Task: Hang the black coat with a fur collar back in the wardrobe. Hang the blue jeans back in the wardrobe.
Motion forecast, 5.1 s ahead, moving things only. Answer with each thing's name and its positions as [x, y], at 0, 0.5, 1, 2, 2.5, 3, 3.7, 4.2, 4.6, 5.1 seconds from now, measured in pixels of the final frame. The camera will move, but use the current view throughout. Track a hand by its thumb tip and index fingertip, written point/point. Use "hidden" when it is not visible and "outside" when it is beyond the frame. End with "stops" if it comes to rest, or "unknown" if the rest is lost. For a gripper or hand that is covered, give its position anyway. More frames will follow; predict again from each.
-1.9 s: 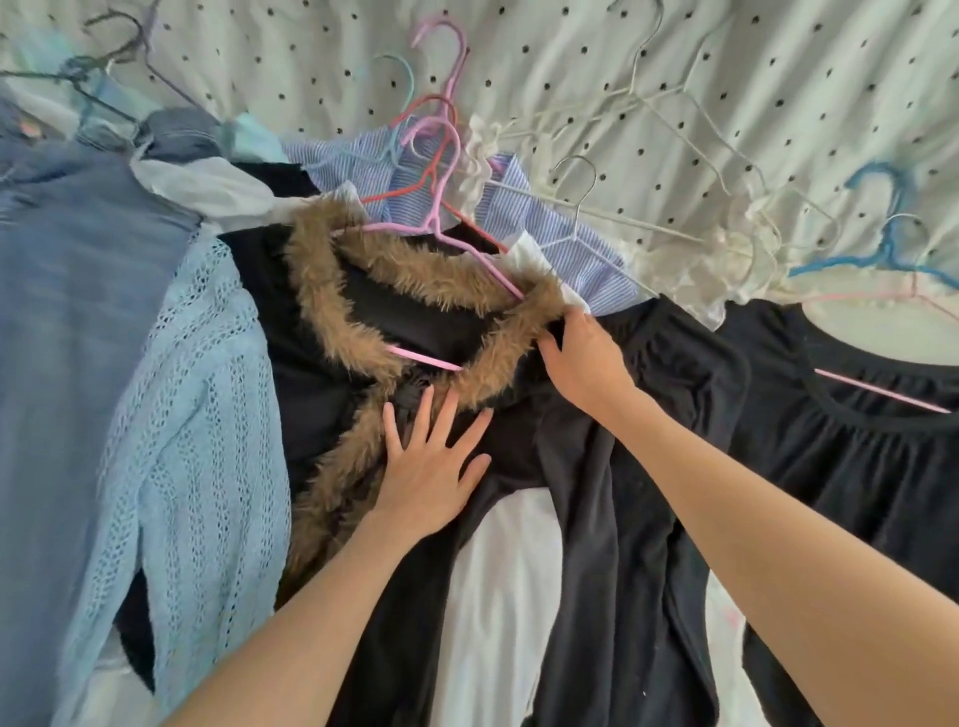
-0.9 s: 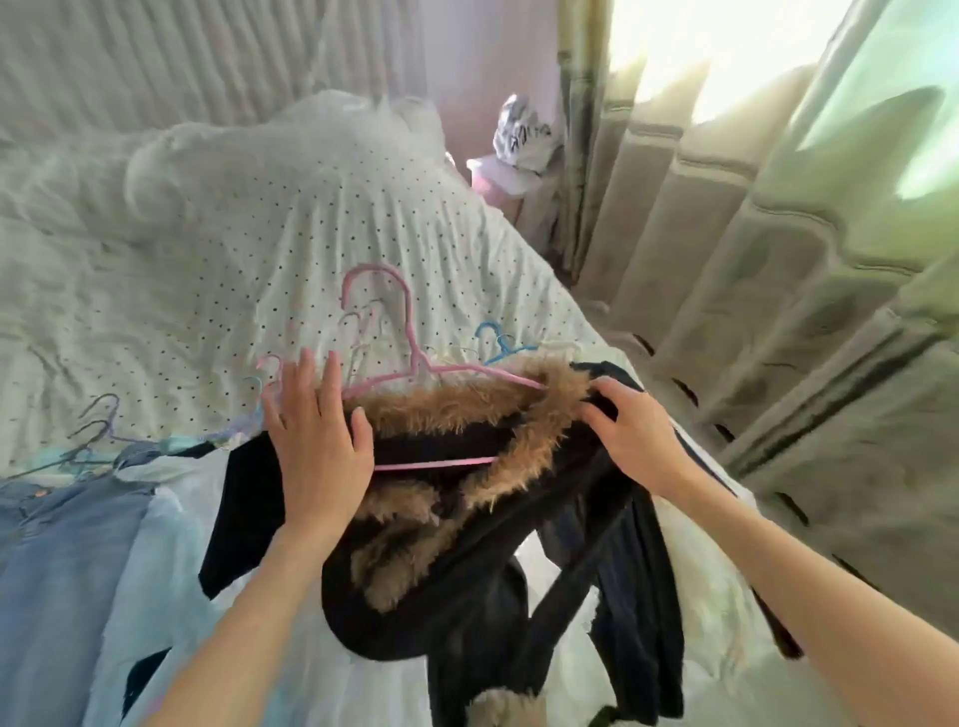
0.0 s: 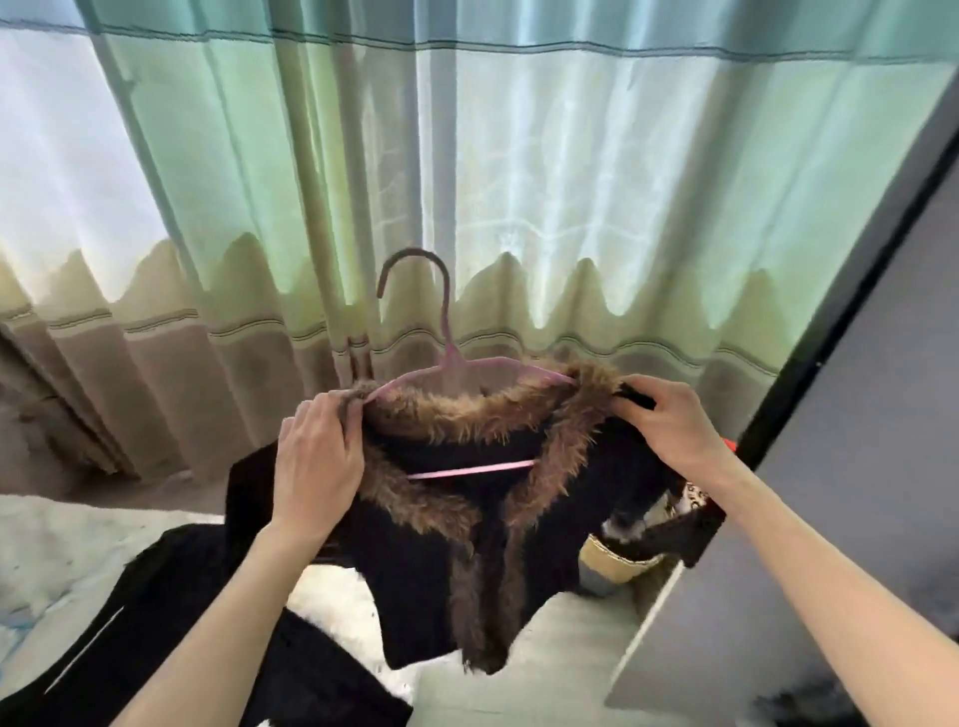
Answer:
black coat with fur collar: [472, 532] [690, 609] outside outside outside outside outside outside outside hidden
left hand: [350, 404]/[350, 403] [633, 423]/[620, 432] [933, 539]/[891, 548] outside outside outside outside outside outside outside/[955, 486]
right hand: [598, 400]/[590, 390] [910, 565]/[901, 550] outside unknown

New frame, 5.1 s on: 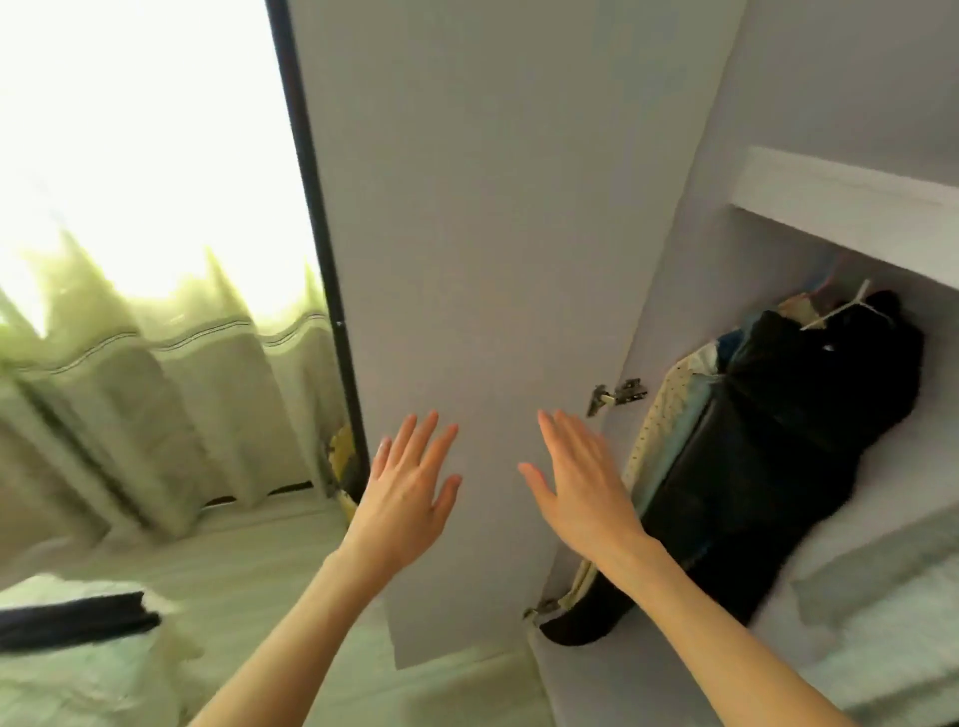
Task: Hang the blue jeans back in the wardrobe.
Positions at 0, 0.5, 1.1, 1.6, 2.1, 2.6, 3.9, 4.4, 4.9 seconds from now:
left hand: [460, 473]/[454, 419] outside unknown
right hand: [521, 454]/[543, 395] outside outside unknown

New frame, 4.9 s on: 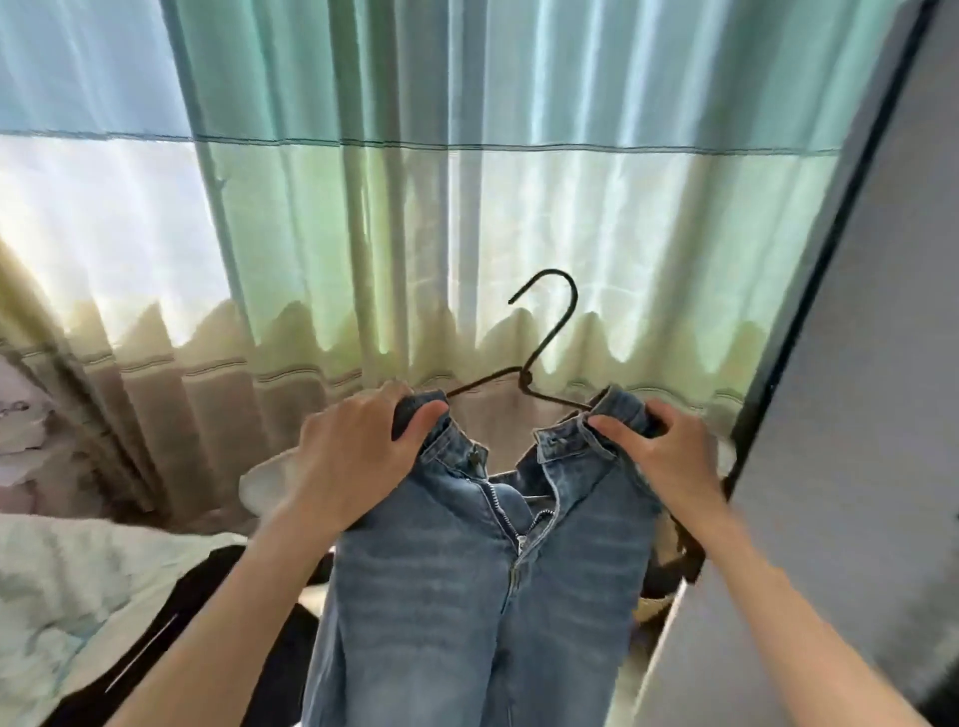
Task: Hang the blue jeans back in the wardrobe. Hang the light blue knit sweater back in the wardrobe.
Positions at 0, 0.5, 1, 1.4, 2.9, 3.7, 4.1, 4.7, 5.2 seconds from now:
blue jeans: [494, 615] [740, 619] outside outside outside outside outside outside outside
left hand: [442, 395]/[407, 395] [759, 403]/[703, 409] [958, 490]/[940, 496] outside outside outside outside outside outside
right hand: [586, 412]/[627, 431] [950, 484]/outside outside outside outside outside outside outside outside

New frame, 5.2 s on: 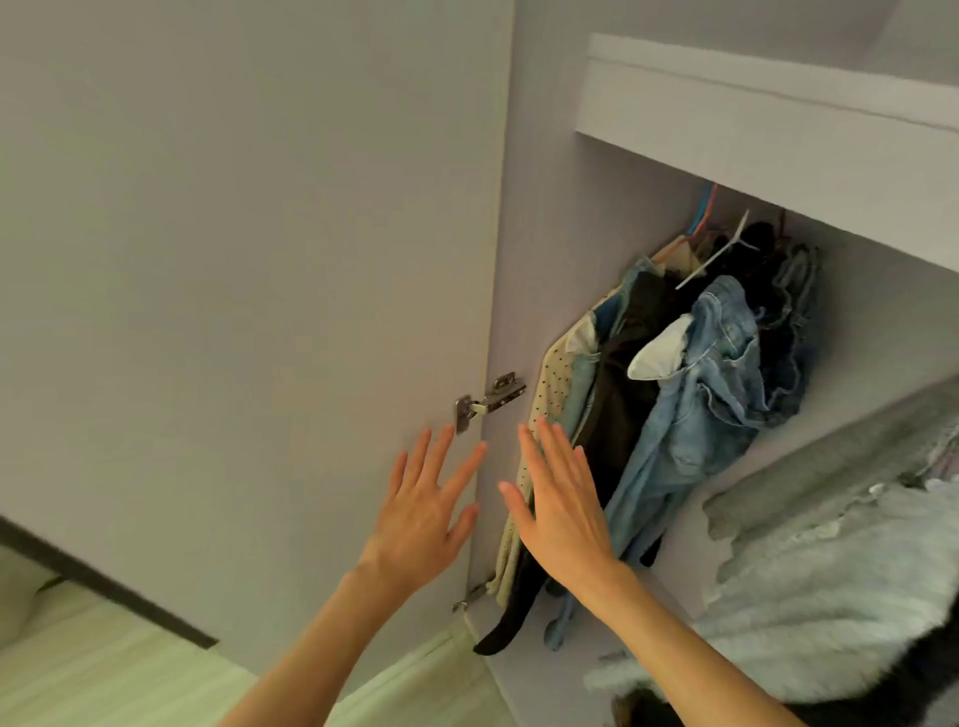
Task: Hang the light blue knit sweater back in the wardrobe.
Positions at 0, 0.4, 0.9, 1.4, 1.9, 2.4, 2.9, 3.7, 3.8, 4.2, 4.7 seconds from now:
left hand: [474, 499]/[476, 441] outside unknown
right hand: [505, 479]/[525, 418] [197, 716]/[206, 611] unknown

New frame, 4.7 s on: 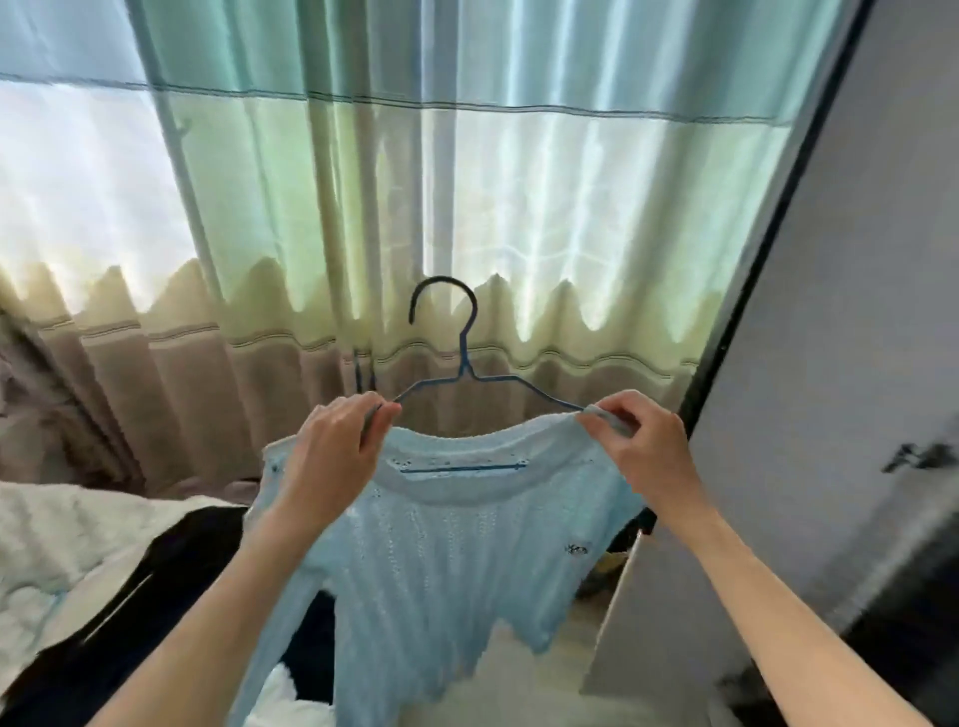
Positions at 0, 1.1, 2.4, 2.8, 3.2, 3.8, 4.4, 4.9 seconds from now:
light blue knit sweater: [442, 562] outside outside outside outside outside outside hidden
left hand: [398, 404]/[379, 431] [885, 562]/[878, 568] outside outside outside outside outside [725, 545]/[693, 518]
right hand: [576, 415]/[587, 417] outside outside outside outside outside outside [790, 535]/[794, 491]

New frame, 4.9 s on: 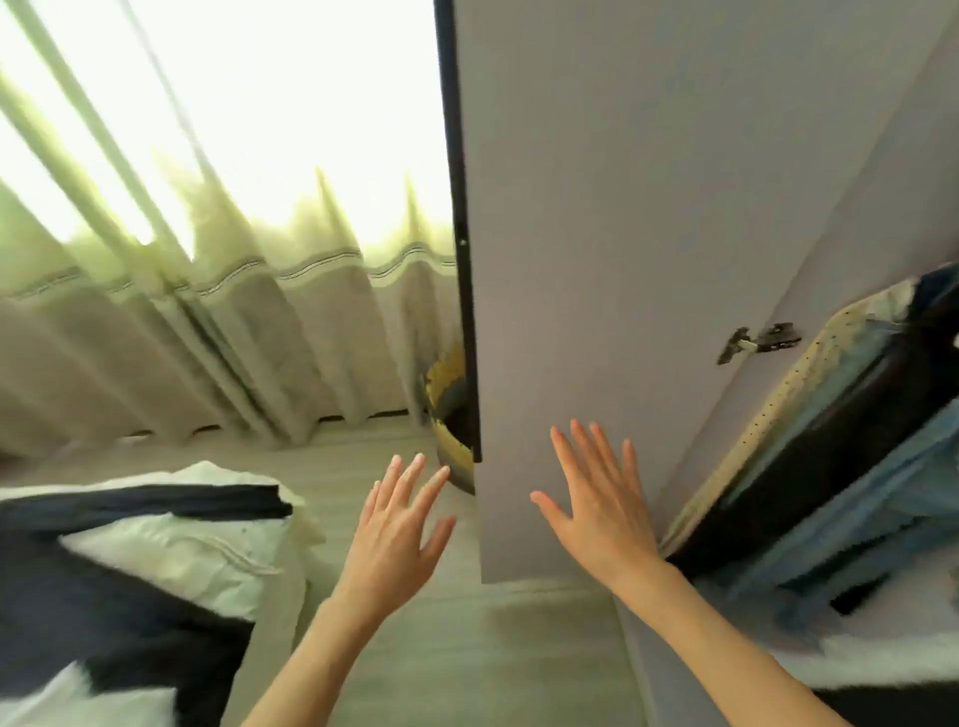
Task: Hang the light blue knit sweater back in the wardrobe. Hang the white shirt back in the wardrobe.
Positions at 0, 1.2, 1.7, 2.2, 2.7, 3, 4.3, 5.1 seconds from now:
white ruffle-collar shirt: hidden outside outside outside outside outside outside [483, 523]
left hand: [453, 513]/[444, 472] outside outside outside outside outside outside [415, 310]/[402, 333]
right hand: [532, 485]/[554, 422] outside outside outside outside outside outside [698, 460]/[708, 468]

